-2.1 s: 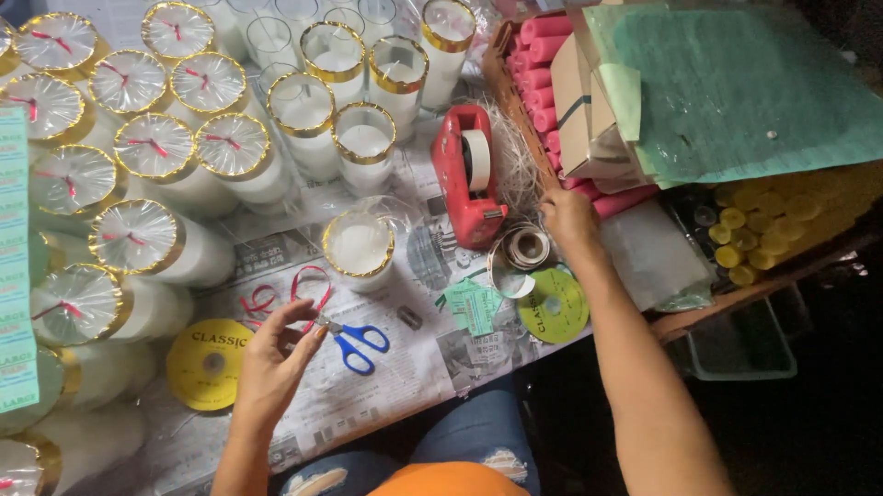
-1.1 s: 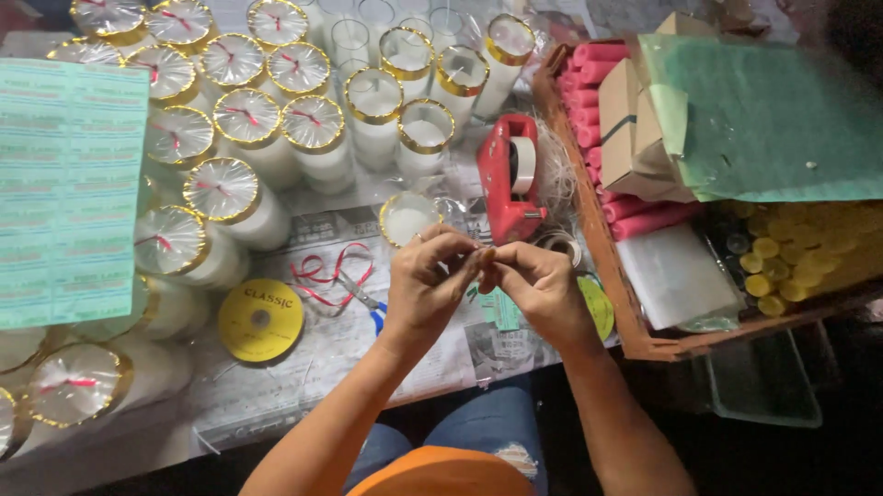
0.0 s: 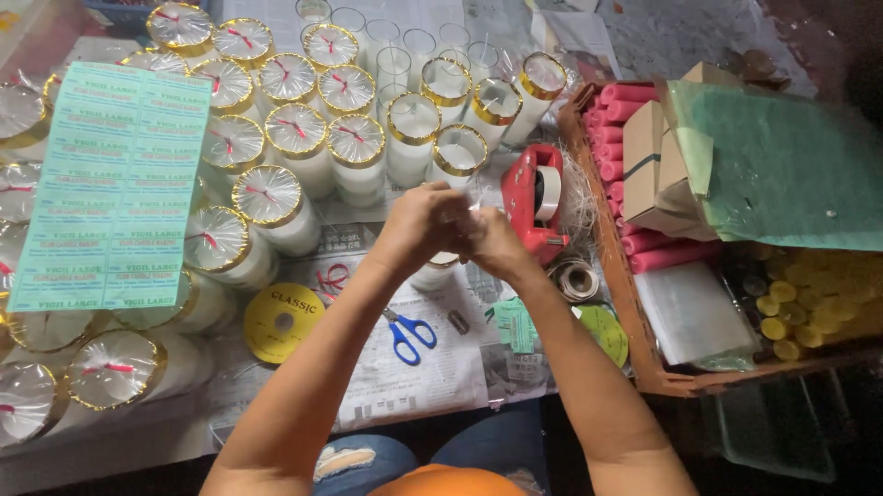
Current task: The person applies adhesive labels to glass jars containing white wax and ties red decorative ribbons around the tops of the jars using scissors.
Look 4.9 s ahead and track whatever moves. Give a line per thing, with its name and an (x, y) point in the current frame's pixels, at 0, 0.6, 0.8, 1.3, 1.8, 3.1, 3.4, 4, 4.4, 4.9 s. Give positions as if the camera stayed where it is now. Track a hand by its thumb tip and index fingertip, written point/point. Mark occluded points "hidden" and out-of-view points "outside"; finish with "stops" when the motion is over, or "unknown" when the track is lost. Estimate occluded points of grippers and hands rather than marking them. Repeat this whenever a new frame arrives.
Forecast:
gold-rimmed candle jar in clear wrap: (436, 267) (433, 268) (440, 260) (448, 258) (446, 254) (448, 251) stops
thin white string: hidden hidden hidden (462, 218) (459, 218) (475, 218) (462, 219) (484, 220) (452, 216) (470, 231)
left hand: (472, 232)/(462, 221) (470, 252)/(468, 211) (473, 237)/(464, 232) (463, 232)/(458, 240) (461, 229)/(457, 238) (464, 236)/(454, 239) (464, 234)/(456, 239) (462, 233)/(455, 236) (460, 230)/(453, 238) (455, 223)/(451, 232)
right hand: (446, 243)/(454, 246) (439, 230)/(437, 225) (456, 222)/(453, 219) (464, 218)/(462, 220) (465, 200)/(466, 220) (515, 176)/(504, 208) (482, 195)/(484, 221) (507, 203)/(503, 206) (456, 212)/(454, 209) (482, 241)/(485, 246)

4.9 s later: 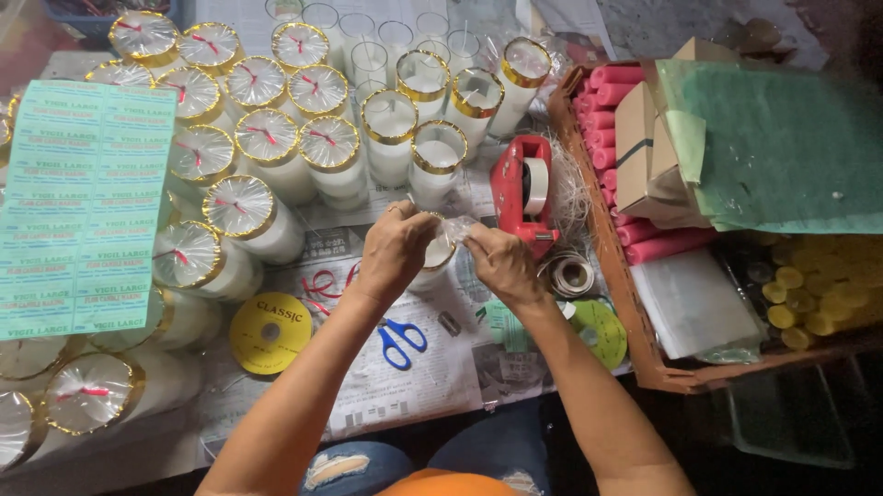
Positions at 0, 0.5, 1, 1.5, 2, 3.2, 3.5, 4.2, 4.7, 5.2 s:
gold-rimmed candle jar in clear wrap: (436, 256) (455, 259) (575, 285) (454, 212) (534, 366) (438, 235) (441, 247) (440, 250) (413, 248) (413, 248)
thin white string: (453, 231) hidden hidden hidden hidden (453, 235) (446, 252) (436, 257) (408, 241) (410, 223)
left hand: (435, 225)/(432, 233) (461, 228)/(451, 238) (463, 196)/(459, 193) (449, 167)/(447, 181) (527, 233)/(566, 232) (433, 222)/(437, 229) (436, 222)/(428, 227) (429, 224)/(427, 219) (413, 228)/(404, 236) (415, 231)/(416, 231)
right hand: (466, 241)/(469, 246) (447, 296)/(439, 297) (446, 243)/(449, 231) (426, 256)/(428, 268) (519, 226)/(504, 225) (478, 226)/(473, 243) (456, 248)/(442, 264) (448, 260)/(438, 277) (403, 273)/(409, 279) (406, 208)/(410, 218)

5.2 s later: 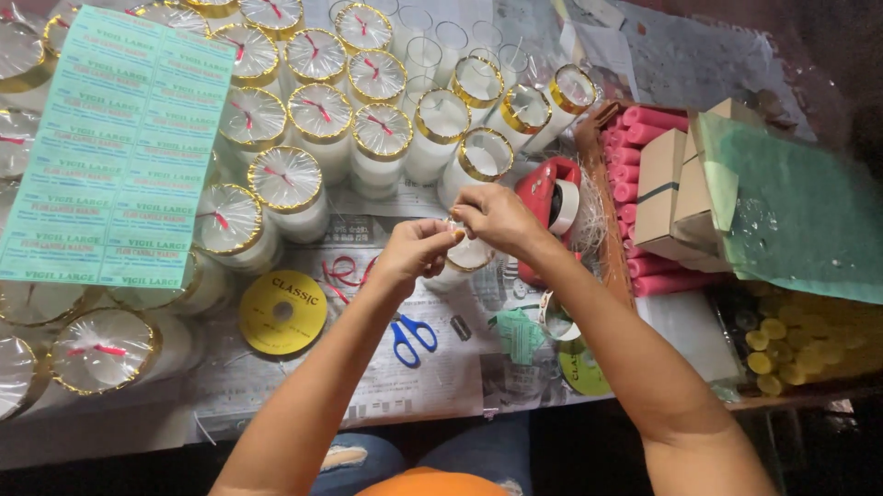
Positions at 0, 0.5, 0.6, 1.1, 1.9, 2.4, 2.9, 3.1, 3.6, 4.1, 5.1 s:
blue-handled scissors: (407, 333) (407, 333) (407, 333) (407, 333) (407, 333) (403, 325) (417, 358) (423, 368) (488, 321) (475, 271) (394, 345)
thin white string: (455, 225) (461, 217) (458, 215) (455, 217) (469, 235) (467, 220) (482, 209) (470, 209) (449, 210) (453, 229) hidden
left hand: (459, 233)/(457, 233) (452, 227)/(457, 226) (448, 225)/(450, 224) (447, 226)/(448, 229) (470, 281)/(464, 282) (440, 232)/(435, 232) (486, 198)/(475, 202) (466, 198)/(459, 201) (453, 215)/(451, 214) (453, 240)/(451, 238) (364, 245)/(370, 212)
right hand: (455, 209)/(457, 219) (458, 204)/(456, 201) (460, 199)/(460, 200) (460, 208)/(463, 207) (476, 190)/(473, 197) (416, 346)/(417, 331) (431, 374)/(426, 348) (443, 389)/(434, 351) (506, 344)/(477, 327) (495, 279)/(463, 274) (409, 363)/(413, 363)

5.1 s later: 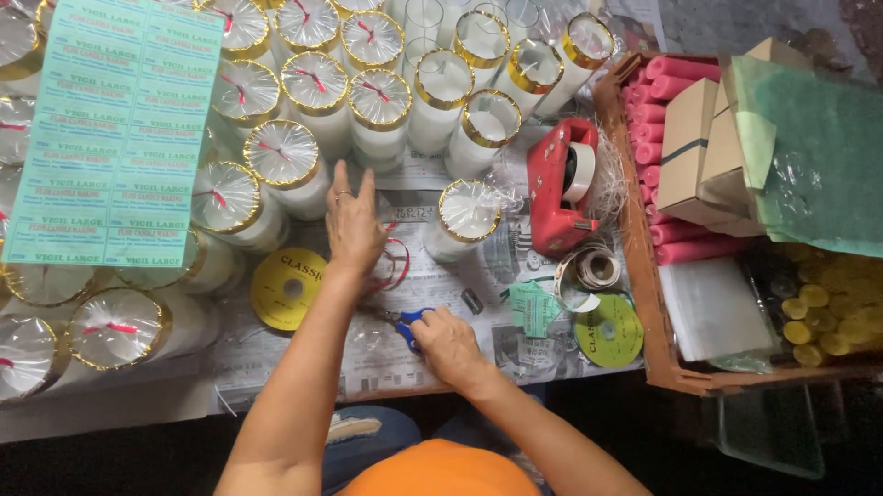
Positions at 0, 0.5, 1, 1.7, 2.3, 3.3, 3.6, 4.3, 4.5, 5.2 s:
thin red ribbon: (393, 262) (403, 252) (427, 249) (487, 243) (509, 193) (469, 163) (459, 162) (464, 177) stops
left hand: (368, 221)/(373, 187) (406, 227)/(411, 245) (431, 265)/(427, 278) (468, 236)/(468, 239) (473, 209)/(485, 204) (467, 165)/(466, 153) (454, 200)/(456, 193) (464, 211)/(460, 207) (462, 213)/(457, 193) (460, 195)/(460, 200)
right hand: (420, 338)/(423, 339) (416, 336)/(422, 335) (450, 279)/(442, 271) (494, 233)/(491, 231) (504, 197)/(500, 198) (465, 190)/(464, 191) (468, 191)/(463, 188) (476, 199)/(469, 191) (477, 195)/(468, 193) (470, 191)/(467, 186)

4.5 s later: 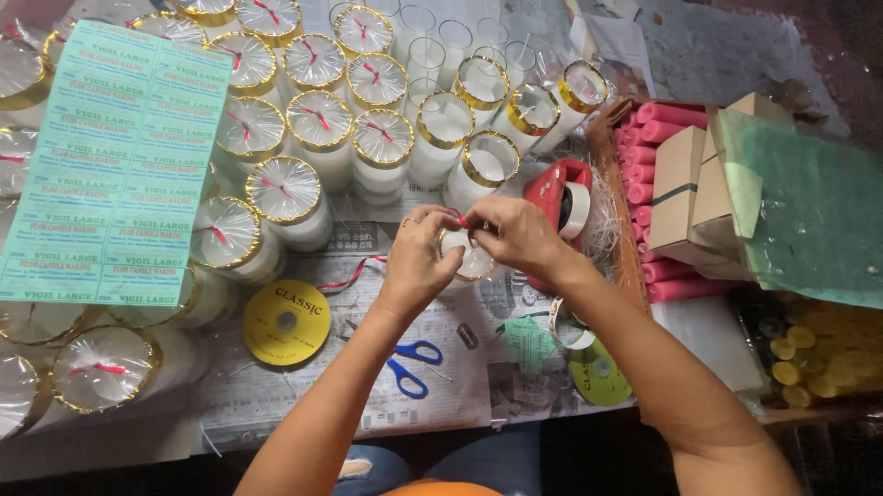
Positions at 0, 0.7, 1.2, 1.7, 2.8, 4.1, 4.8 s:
blue-handled scissors: (403, 362) (403, 362) (403, 362) (403, 362) (404, 362) (469, 292) (455, 274)
thin red ribbon: (459, 219) (464, 214) (464, 215) (436, 210) (453, 242) (438, 231) (439, 235)
left hand: (462, 250)/(457, 231) (460, 232)/(460, 238) (458, 232)/(453, 245) (461, 251)/(463, 257) (482, 278)/(449, 197) (429, 226)/(427, 231) (431, 232)/(429, 237)
right hand: (476, 233)/(468, 231) (469, 228)/(467, 223) (467, 219)/(463, 215) (471, 208)/(467, 204) (426, 372)/(419, 359) (485, 305)/(465, 301) (466, 274)/(449, 277)

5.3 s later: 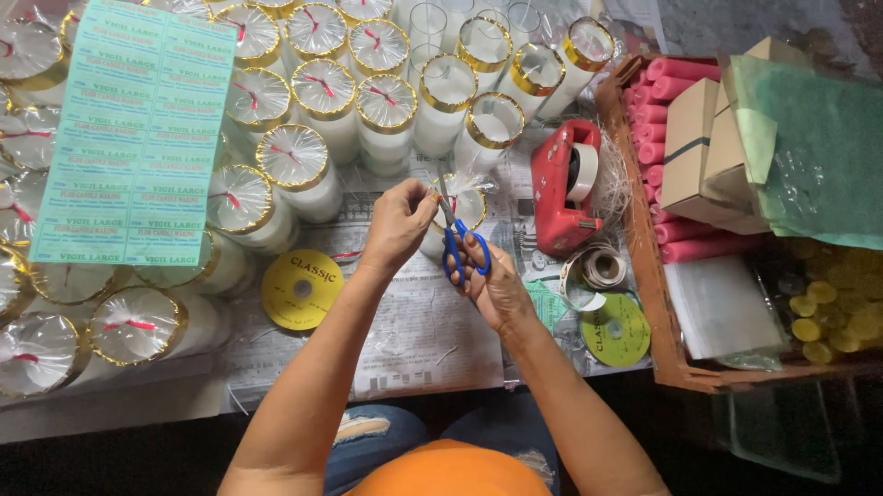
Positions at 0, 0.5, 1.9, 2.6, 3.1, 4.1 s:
blue-handled scissors: (455, 234) (456, 232) (504, 220) (503, 215) (498, 212) (508, 271)
thin red ribbon: (443, 200) (442, 200) (408, 234) (408, 234) (408, 234) hidden
left hand: (434, 198)/(435, 204) (434, 200)/(435, 205) (472, 181)/(469, 179) (463, 185)/(463, 185) (461, 188)/(465, 186) (403, 239)/(398, 222)
right hand: (467, 232)/(451, 240) (465, 233)/(454, 242) (505, 238)/(508, 201) (504, 234)/(501, 198) (498, 227)/(493, 191) (506, 294)/(495, 260)

